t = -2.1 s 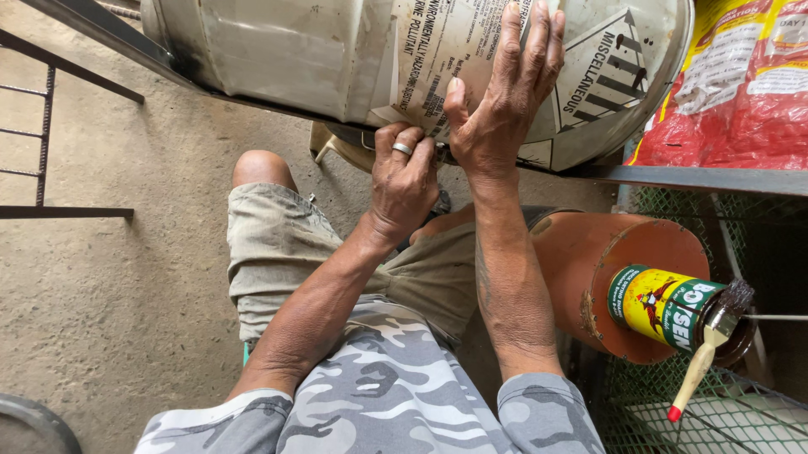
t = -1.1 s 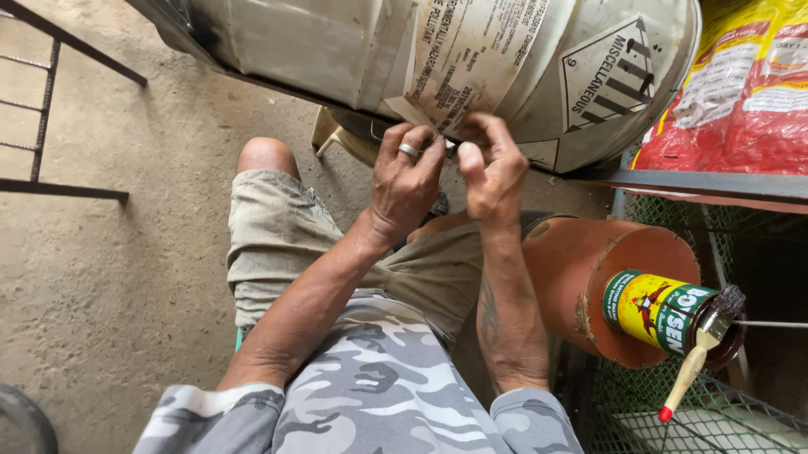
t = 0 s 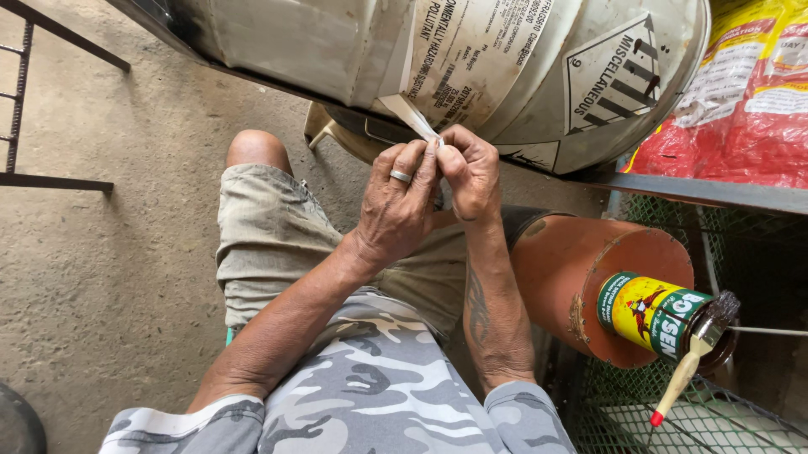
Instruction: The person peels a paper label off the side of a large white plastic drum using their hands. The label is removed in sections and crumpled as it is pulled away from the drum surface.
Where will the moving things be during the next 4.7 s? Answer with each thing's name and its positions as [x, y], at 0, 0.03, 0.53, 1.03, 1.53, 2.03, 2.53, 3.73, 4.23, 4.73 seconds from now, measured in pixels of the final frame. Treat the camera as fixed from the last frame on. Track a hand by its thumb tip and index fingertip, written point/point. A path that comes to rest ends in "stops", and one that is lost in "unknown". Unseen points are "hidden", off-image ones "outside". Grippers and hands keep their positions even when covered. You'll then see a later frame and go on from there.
printed paper label: [414, 115] [414, 114] [415, 111] [416, 111] [418, 115] [423, 105] [420, 82] [425, 91] [422, 118] [416, 118]
left hand: [427, 180]/[432, 141] [428, 180]/[432, 141] [388, 148]/[377, 127] [380, 106]/[382, 89] [378, 108]/[387, 92] [381, 107]/[388, 95] [383, 109]/[385, 94] [388, 112]/[390, 99] [389, 116]/[390, 104] [391, 117]/[391, 106]
right hand: [447, 147]/[433, 154] [448, 146]/[434, 155] [455, 138]/[446, 155] [453, 128]/[444, 146] [453, 133]/[445, 154] [457, 101]/[449, 124] [450, 56]/[446, 87] [473, 52]/[476, 57] [471, 53]/outside [463, 53]/outside

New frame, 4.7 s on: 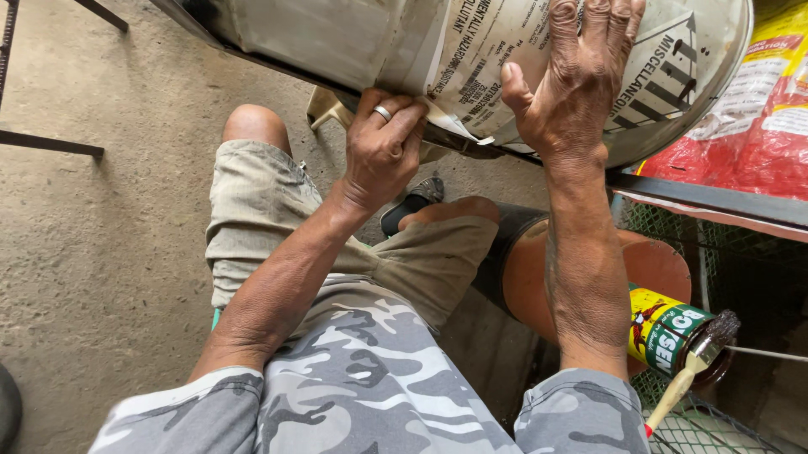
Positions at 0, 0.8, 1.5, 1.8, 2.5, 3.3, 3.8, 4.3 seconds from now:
printed paper label: [448, 120] [441, 127] [422, 136] [428, 127] [435, 127] [433, 118] [432, 124] [425, 114]
left hand: [421, 117]/[424, 106] [419, 134]/[424, 121] [397, 138]/[405, 121] [400, 103]/[409, 100] [411, 115]/[422, 104] [419, 132]/[430, 123] [418, 172]/[429, 142] [403, 126]/[414, 138]
right hand: [505, 59]/outside [505, 60]/outside [506, 64]/outside [514, 70]/[558, 9] unknown

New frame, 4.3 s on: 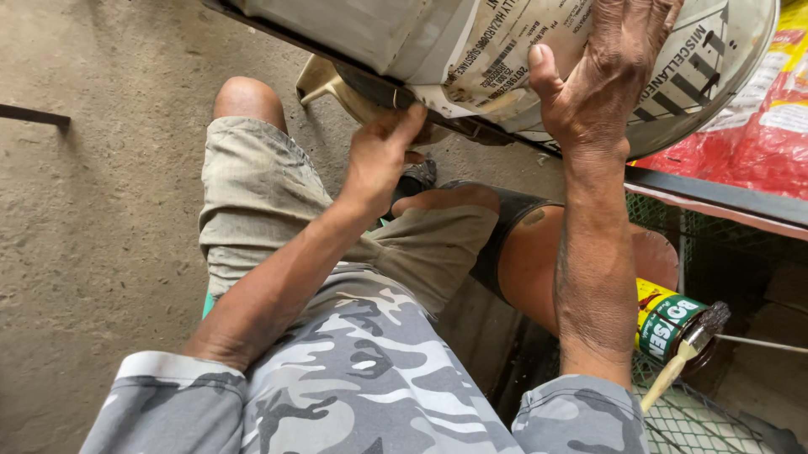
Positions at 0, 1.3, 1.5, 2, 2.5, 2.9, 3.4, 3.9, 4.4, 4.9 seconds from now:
left hand: [416, 111]/[424, 125] [424, 89]/[430, 99] [423, 90]/[431, 98] [427, 93]/[433, 97] [430, 94]/[438, 98] [431, 95]/[442, 100] [418, 106]/[453, 124] [438, 118]/[419, 85] [408, 89]/[419, 79] [415, 109]/[426, 88]
right hand: [533, 48]/outside [480, 70]/outside [477, 69]/outside [474, 72]/outside [470, 71]/outside [473, 70]/outside [480, 70]/outside [482, 66]/outside stops

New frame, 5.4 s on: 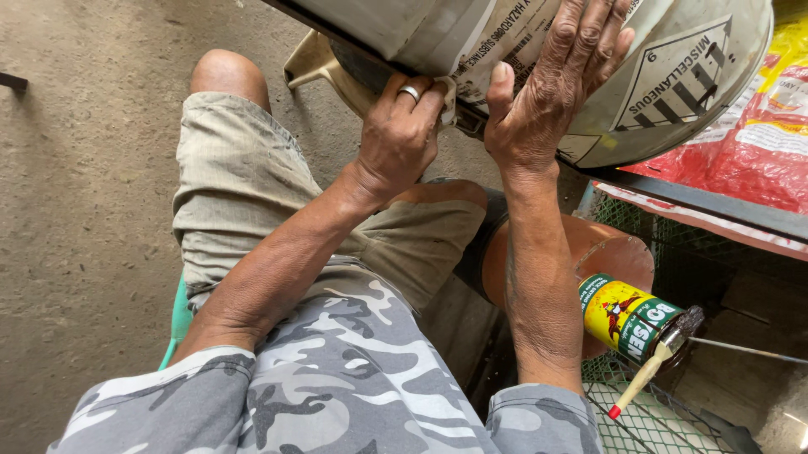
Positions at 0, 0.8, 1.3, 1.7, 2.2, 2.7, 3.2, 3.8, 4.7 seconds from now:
printed paper label: [448, 96] [458, 96] [457, 95] [463, 96] [472, 97] [472, 96] [475, 93] [477, 99] [487, 97]
left hand: [428, 107]/[443, 83] [437, 108]/[447, 90] [441, 110]/[451, 95] [449, 108]/[457, 93] [459, 103]/[460, 94] [463, 104]/[464, 92] [461, 98]/[469, 94] [458, 102]/[459, 115] [468, 117]/[458, 116]
right hand: [504, 61]/outside [507, 60]/outside [508, 58]/outside [506, 57]/outside [506, 56]/outside [504, 54]/outside [516, 54]/outside [472, 154]/[483, 139] [448, 113]/[463, 102]

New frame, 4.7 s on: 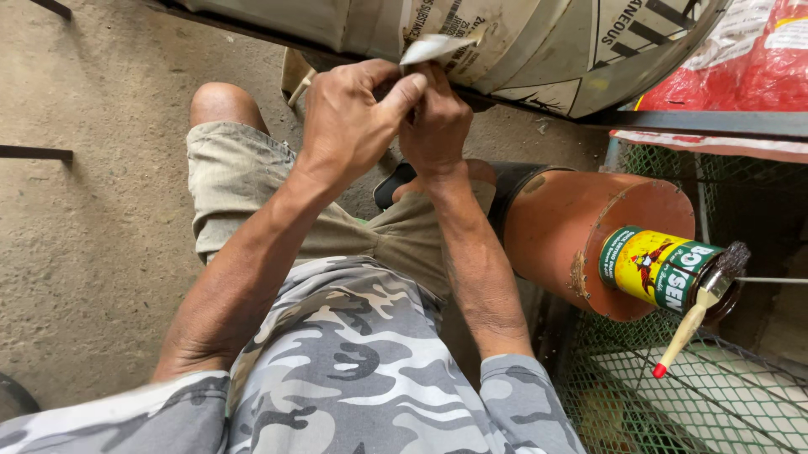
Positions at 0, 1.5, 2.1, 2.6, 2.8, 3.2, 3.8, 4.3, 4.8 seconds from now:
printed paper label: [437, 48] [433, 20] [419, 16] [417, 17] [418, 15] [421, 19] [426, 13] [421, 6] [403, 33]
left hand: [409, 73]/[402, 75] [376, 56]/[389, 86] [378, 57]/[389, 89] [376, 57]/[390, 89] [377, 58]/[390, 90] [378, 57]/[390, 91] [377, 58]/[388, 92] [381, 58]/[392, 88] [417, 87]/[412, 86]
right hand: [399, 77]/[413, 61] [410, 56]/[405, 45] [405, 53]/[402, 44] [406, 50]/[408, 47] [409, 51]/[411, 52] [412, 51]/[408, 40] [414, 47]/[410, 38] [410, 41]/[413, 35] [422, 44]/[426, 55]

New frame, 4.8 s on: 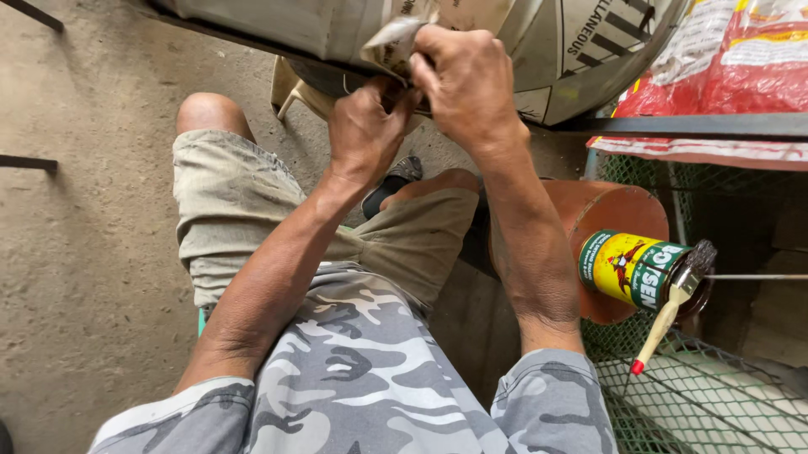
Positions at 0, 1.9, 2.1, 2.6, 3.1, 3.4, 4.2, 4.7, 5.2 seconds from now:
printed paper label: [396, 38] [393, 68] [394, 68] [399, 69] [402, 69] [403, 68] stops
left hand: [411, 89]/[406, 88] [417, 94]/[415, 110] [418, 93]/[415, 106] [422, 94]/[420, 106] [425, 94]/[425, 109] [427, 96]/[427, 108] [435, 98]/[433, 112] stops

